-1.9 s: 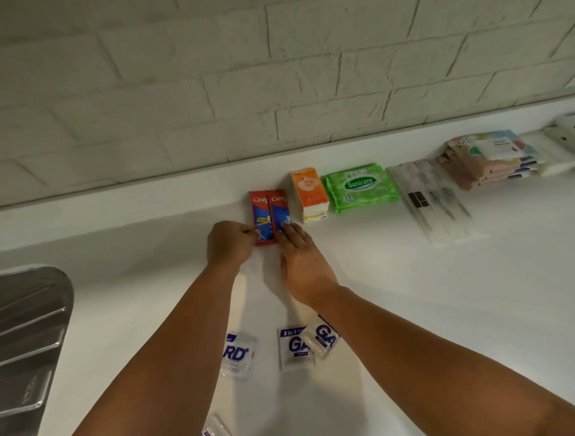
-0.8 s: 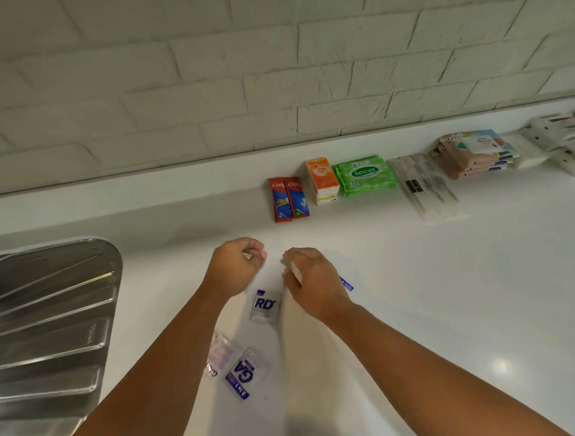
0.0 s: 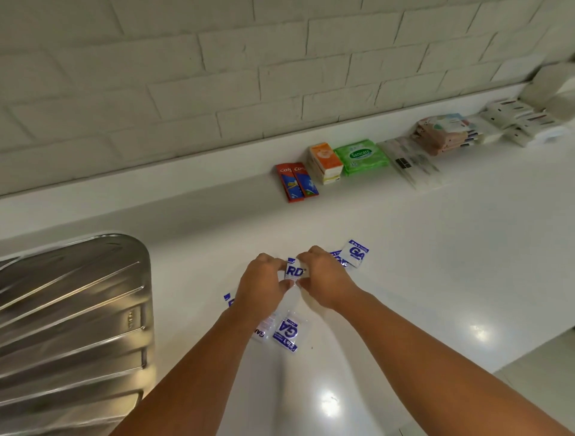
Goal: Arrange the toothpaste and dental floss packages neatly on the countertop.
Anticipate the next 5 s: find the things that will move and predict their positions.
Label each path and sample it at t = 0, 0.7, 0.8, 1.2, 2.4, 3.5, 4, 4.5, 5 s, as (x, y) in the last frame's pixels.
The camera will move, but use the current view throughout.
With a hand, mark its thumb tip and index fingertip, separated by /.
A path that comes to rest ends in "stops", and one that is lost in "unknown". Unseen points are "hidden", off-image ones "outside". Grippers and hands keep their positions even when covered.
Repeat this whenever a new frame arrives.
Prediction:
white sachet printed RD: (296, 271) (266, 188) (264, 185) (260, 183) (265, 181) (265, 181) (265, 181) (265, 181) hidden
white sachet printed GA: (340, 260) (340, 260) (340, 260) (340, 260) (335, 261) (250, 184) (243, 188) stops
white sachet printed GA: (355, 253) (355, 253) (355, 253) (355, 253) (359, 253) (307, 200) (299, 201) (290, 194) (276, 174)
left hand: (291, 278)/(287, 260) (262, 194)/(262, 198) (260, 189)/(258, 194) (258, 185)/(247, 191) (344, 272)/(327, 249) (256, 186)/(250, 192) (241, 183)/(237, 189) (241, 178)/(237, 185) (269, 183)/(272, 183)
right hand: (296, 279)/(297, 264) (286, 197)/(278, 188) (283, 194)/(275, 186) (293, 195)/(277, 195) (358, 264)/(345, 242) (314, 201)/(311, 200) (308, 202)/(302, 202) (299, 197)/(294, 198) (284, 175)/(280, 175)

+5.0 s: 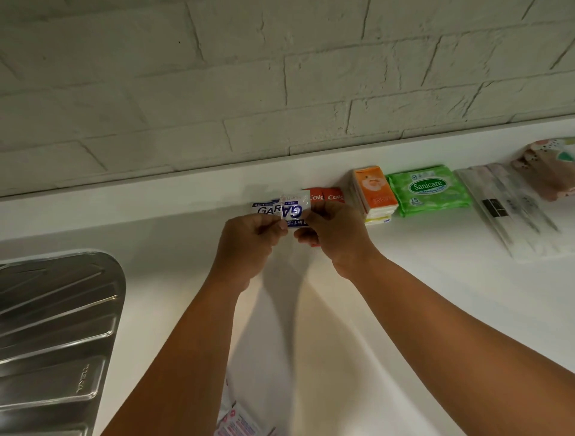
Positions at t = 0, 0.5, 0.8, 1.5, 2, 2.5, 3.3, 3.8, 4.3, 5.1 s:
white sachet printed GA: (295, 212) (282, 207) stops
white sachet printed RD: (215, 393) (215, 393) (215, 393) (215, 393) (215, 393) (210, 391) (225, 347) (268, 277) (280, 204) (260, 210)
white Gard sachet with pink text: (236, 423) (236, 423) (236, 423) (236, 423) (236, 423) (230, 430) (265, 379) (316, 279) (331, 240) (330, 225)
left hand: (284, 223)/(287, 225) (268, 211)/(272, 218) (269, 211)/(271, 221) (258, 213)/(264, 219) (223, 350)/(229, 335) (218, 415)/(214, 358) (232, 356)/(235, 340) (267, 277)/(256, 275) (274, 210)/(272, 209) (253, 212)/(249, 216)
right hand: (306, 214)/(300, 214) (304, 184)/(289, 205) (300, 169)/(288, 194) (282, 197)/(273, 212) (241, 368)/(249, 344) outside/(254, 402) (273, 389)/(290, 398) (323, 293)/(320, 287) (339, 248)/(336, 243) (337, 232)/(335, 226)

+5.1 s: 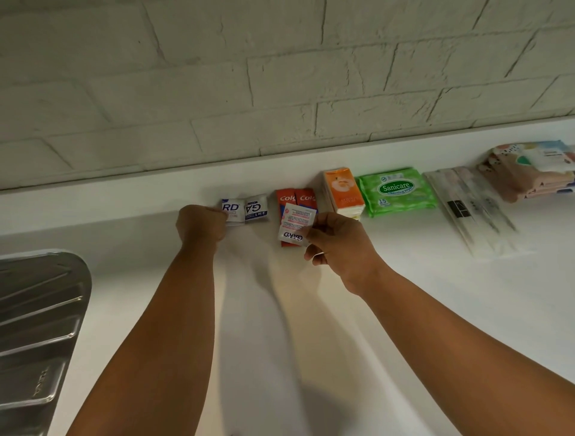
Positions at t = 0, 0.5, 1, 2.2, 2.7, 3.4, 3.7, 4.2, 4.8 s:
white Gard sachet with pink text: (296, 225) (275, 215) (229, 205) (235, 211) stops
white sachet printed GA: outside outside outside outside outside outside (248, 412) (256, 285) (245, 204)
left hand: (226, 213)/(222, 217) (255, 202)/(260, 208) (228, 204)/(225, 208) (228, 212)/(220, 215) (206, 305)/(212, 294) outside outside (229, 312)/(232, 313) (231, 212)/(229, 209)
right hand: (303, 231)/(301, 225) (282, 219)/(277, 217) (271, 199)/(264, 206) (251, 187)/(249, 207) (232, 312)/(224, 306) outside outside (252, 306)/(237, 319) (267, 187)/(254, 210)

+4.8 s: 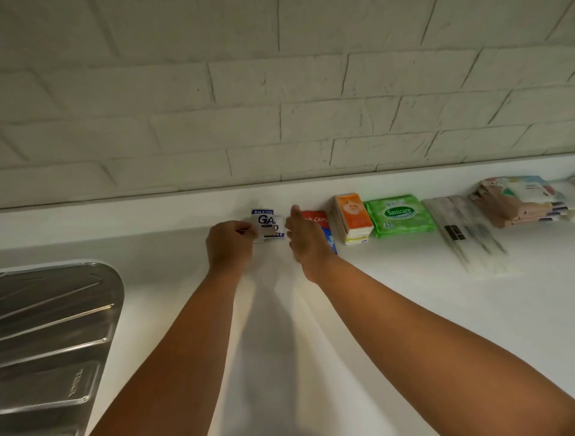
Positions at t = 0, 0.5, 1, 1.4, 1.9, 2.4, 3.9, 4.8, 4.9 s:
white sachet printed GA: (264, 223) (274, 225) (275, 226) (281, 229) (284, 226) (284, 229) (273, 227) stops
left hand: (256, 229)/(253, 227) (262, 226)/(265, 221) (260, 227)/(263, 226) (257, 232)/(259, 231) (288, 231)/(269, 222) (278, 229)/(275, 229) (244, 226)/(243, 221) (270, 237)/(253, 223) (272, 236)/(256, 225)
right hand: (291, 208)/(277, 228) (289, 185)/(275, 213) (286, 186)/(278, 216) (292, 184)/(278, 210) (320, 196)/(311, 221) (316, 195)/(304, 219) (286, 184)/(279, 210) (282, 185)/(273, 211) (282, 185)/(273, 212)

